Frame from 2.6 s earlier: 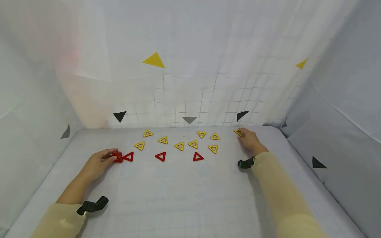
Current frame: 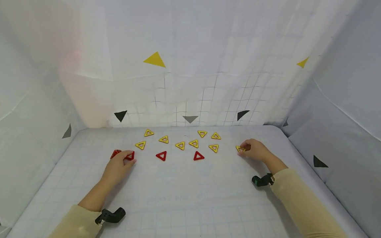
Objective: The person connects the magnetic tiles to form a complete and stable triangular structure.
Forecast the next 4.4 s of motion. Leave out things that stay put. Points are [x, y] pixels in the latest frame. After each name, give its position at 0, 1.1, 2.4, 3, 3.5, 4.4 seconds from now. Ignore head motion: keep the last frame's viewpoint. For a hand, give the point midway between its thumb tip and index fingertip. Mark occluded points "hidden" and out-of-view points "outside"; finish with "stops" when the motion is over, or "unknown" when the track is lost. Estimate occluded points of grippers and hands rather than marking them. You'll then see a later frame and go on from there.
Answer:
red triangular magnetic tile: [130, 156] [139, 166] [155, 176] [166, 182] [181, 186] [186, 186]
yellow triangular magnetic tile: [240, 149] [235, 158] [218, 172] [206, 180] [200, 184] [195, 184]
left hand: [138, 157] [147, 167] [162, 177] [172, 184] [186, 188] [191, 187]
right hand: [244, 151] [237, 161] [221, 174] [209, 181] [202, 185] [198, 186]

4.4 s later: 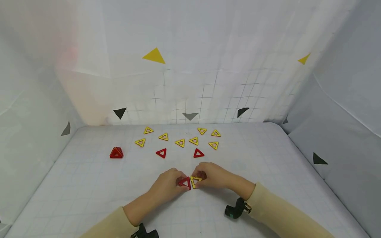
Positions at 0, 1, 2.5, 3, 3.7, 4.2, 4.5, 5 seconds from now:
yellow triangular magnetic tile: [141, 142] [141, 142] [141, 142] [141, 142] [142, 145] [145, 152] [148, 158] [162, 168]
left hand: [191, 185] [192, 185] [155, 143] [148, 140] [148, 145] [151, 152] [155, 159] [168, 169]

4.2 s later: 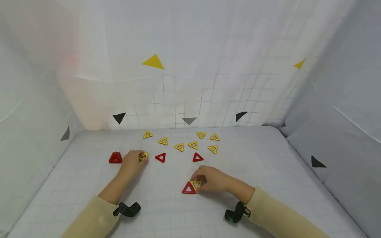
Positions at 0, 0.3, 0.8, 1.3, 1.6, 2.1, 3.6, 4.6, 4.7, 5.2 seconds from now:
yellow triangular magnetic tile: [144, 157] [147, 162] [161, 172] [171, 179] [175, 182] [178, 183] stops
left hand: [150, 157] [154, 163] [167, 173] [178, 181] [181, 183] [185, 186] stops
right hand: [198, 187] [198, 188] [197, 187] [198, 187] [197, 187] [196, 187] [195, 185] [212, 157] [213, 154] [216, 150]

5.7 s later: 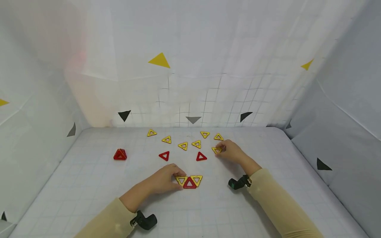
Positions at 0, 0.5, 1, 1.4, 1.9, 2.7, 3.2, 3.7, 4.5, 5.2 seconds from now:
yellow triangular magnetic tile: [217, 151] [217, 159] [212, 172] [206, 182] [196, 190] [191, 192] stops
right hand: [219, 152] [219, 161] [215, 175] [209, 184] [199, 193] [194, 196] [194, 195] [195, 194] [201, 178] [201, 180]

